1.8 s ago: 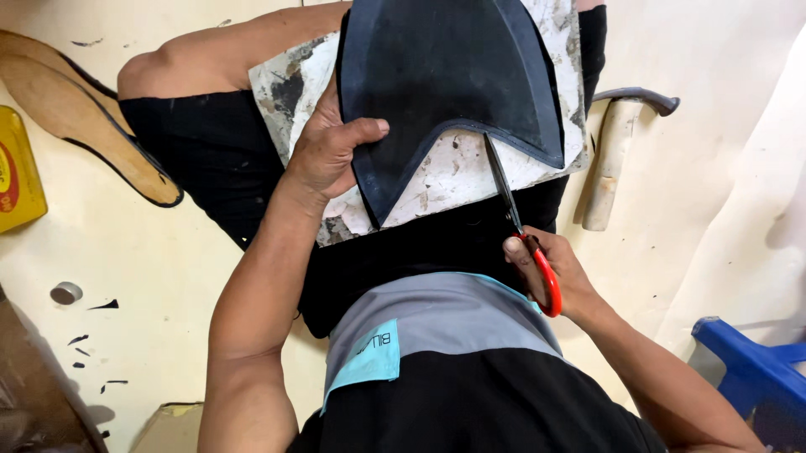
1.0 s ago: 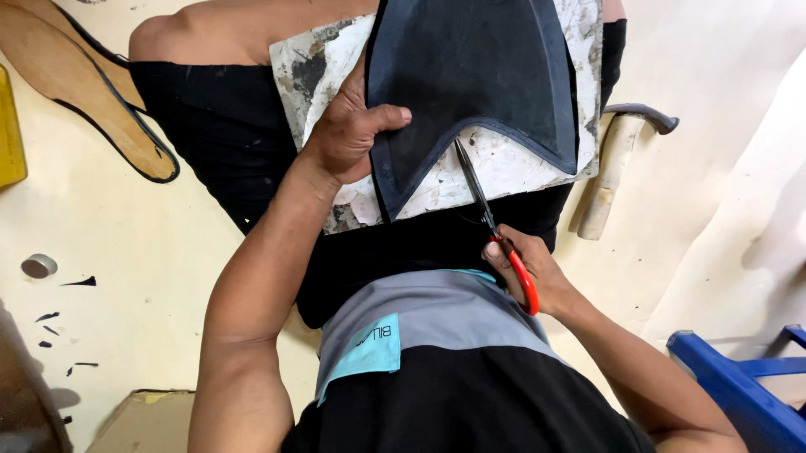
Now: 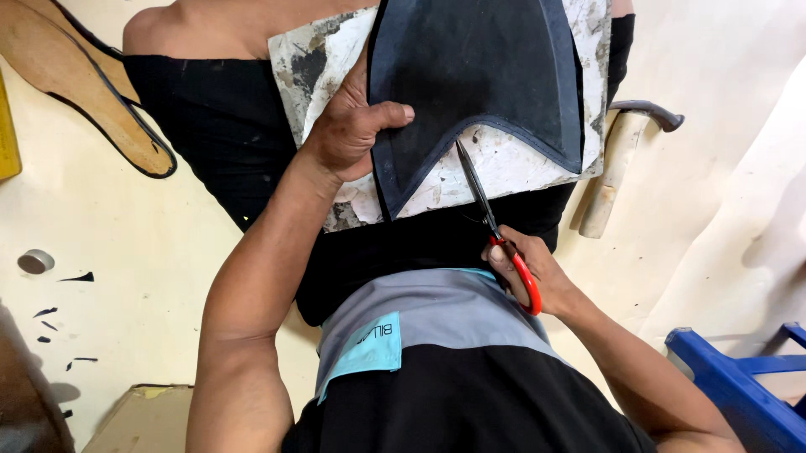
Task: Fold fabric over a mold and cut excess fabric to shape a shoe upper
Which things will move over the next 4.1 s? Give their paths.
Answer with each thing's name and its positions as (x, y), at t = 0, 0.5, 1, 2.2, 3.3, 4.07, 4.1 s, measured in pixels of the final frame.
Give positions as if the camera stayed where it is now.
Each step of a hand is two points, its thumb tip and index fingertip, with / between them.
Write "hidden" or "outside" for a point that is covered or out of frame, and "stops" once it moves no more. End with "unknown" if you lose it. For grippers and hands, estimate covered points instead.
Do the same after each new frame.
red-handled scissors: (497, 237) (497, 237) (498, 241) (522, 266) (531, 273) stops
dark grey leather shoe upper: (472, 69) (474, 70) (475, 70) (473, 48) (317, 185) (254, 150) (252, 155)
black fabric piece: hidden hidden hidden hidden (379, 95) (396, 129) (399, 135)
left hand: (410, 111)/(403, 34) (412, 112)/(402, 32) (411, 111)/(408, 35) (405, 92)/(410, 8) (265, 54)/outside (201, 166)/(162, 81) (194, 174)/(156, 88)
right hand: (488, 248)/(493, 267) (488, 248)/(494, 268) (489, 251)/(493, 267) (535, 289)/(536, 254) (391, 159)/outside (463, 90)/outside (460, 89)/(365, 1)

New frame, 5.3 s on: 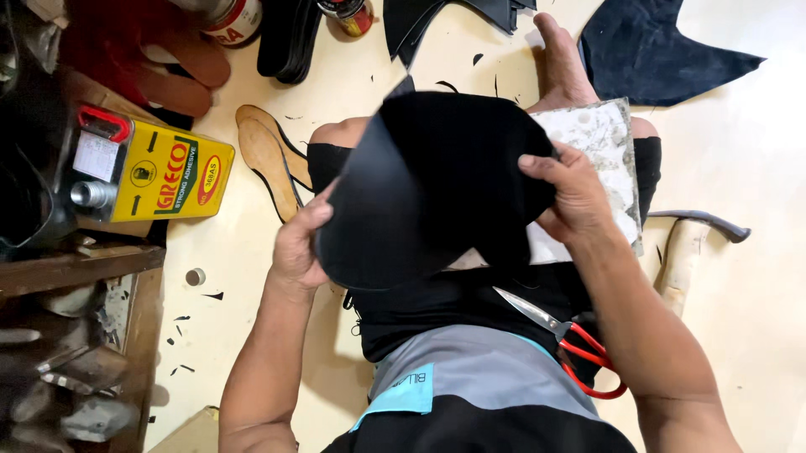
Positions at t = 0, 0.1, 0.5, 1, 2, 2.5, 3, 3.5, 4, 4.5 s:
dark grey leather shoe upper: (384, 208) (403, 222) (419, 219) (436, 216) (429, 166) (495, 158) (480, 162) (492, 123) stops
black fabric piece: (472, 170) (485, 166) (471, 206) (453, 240) (493, 146) (493, 239) (498, 263) (463, 193) (484, 221) (470, 190)
left hand: (331, 219)/(351, 177) (359, 230)/(381, 180) (424, 210)/(424, 185) (421, 169)/(414, 161) (412, 133)/(403, 133) (398, 256)/(431, 204) (466, 280)/(476, 276) (413, 186)/(407, 180) (437, 278)/(452, 194) (430, 198)/(428, 211)
right hand: (518, 162)/(519, 147) (530, 161)/(530, 139) (499, 176)/(483, 143) (490, 318)/(486, 207) (577, 222)/(591, 220) (542, 270)/(539, 263) (546, 186)/(507, 192) (544, 235)/(510, 198) (528, 197)/(517, 198) (526, 233)/(542, 224)

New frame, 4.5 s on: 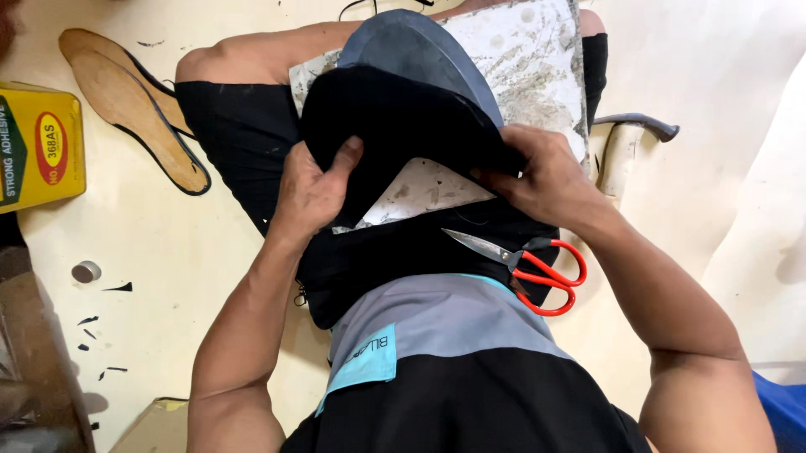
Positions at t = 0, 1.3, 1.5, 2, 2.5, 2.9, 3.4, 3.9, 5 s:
black fabric piece: (403, 123) (433, 106) (438, 109) (438, 112) (438, 107) (443, 101) (443, 102) (453, 106) (456, 103)
left hand: (355, 139)/(356, 156) (372, 132)/(372, 133) (397, 156)/(380, 144) (386, 155)/(380, 76) (389, 132)/(379, 41) (393, 126)/(399, 46) (402, 114)/(395, 104) (421, 148)/(391, 68) (432, 155)/(407, 106)
right hand: (474, 168)/(490, 156) (490, 130)/(502, 142) (489, 148)/(512, 133) (501, 144)/(510, 87) (483, 126)/(484, 77) (490, 79)/(484, 44) (477, 142)/(488, 121) (483, 134)/(500, 70) (463, 158)/(501, 152)

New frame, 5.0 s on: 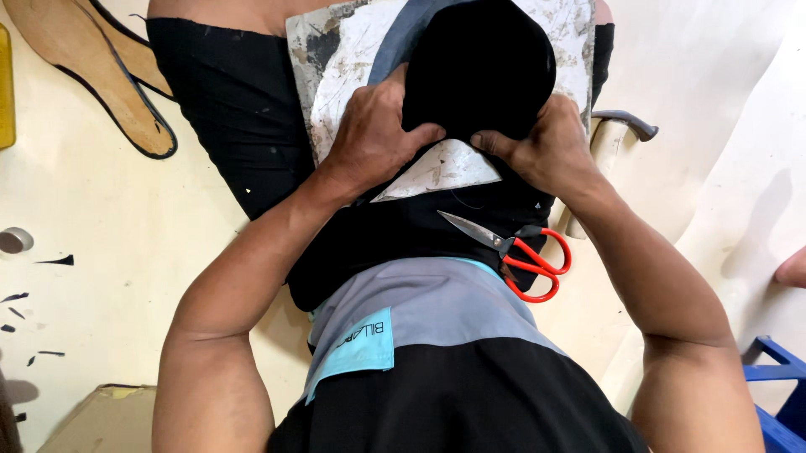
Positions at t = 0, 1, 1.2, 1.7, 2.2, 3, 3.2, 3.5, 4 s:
black fabric piece: (476, 76) (478, 65) (478, 68) (475, 67) (473, 65) (477, 67) (449, 70) (455, 61) (455, 68)
left hand: (445, 130)/(423, 73) (441, 106)/(412, 62) (440, 103)/(412, 65) (437, 98)/(414, 51) (436, 98)/(414, 32) (418, 81)/(440, 59) (471, 163)/(480, 133) (484, 191)/(469, 111) (488, 188)/(476, 109)
right hand: (475, 136)/(516, 132) (481, 111)/(535, 129) (482, 110)/(533, 127) (483, 109)/(529, 117) (482, 110)/(524, 110) (490, 109)/(525, 107) (488, 109)/(523, 107) (487, 98)/(522, 106) (500, 125)/(527, 125)

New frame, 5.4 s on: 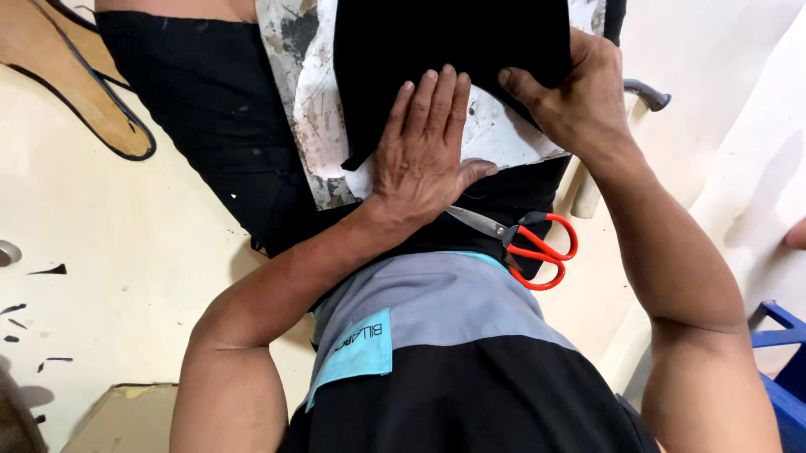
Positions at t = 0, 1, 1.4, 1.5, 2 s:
left hand: (498, 170)/(464, 79) (478, 159)/(462, 84) (487, 164)/(486, 87) (489, 164)/(490, 89) (487, 161)/(496, 88)
right hand: (505, 75)/(548, 84) (498, 71)/(545, 80) (500, 72)/(544, 82) (508, 69)/(551, 80) (534, 113)/(569, 110)

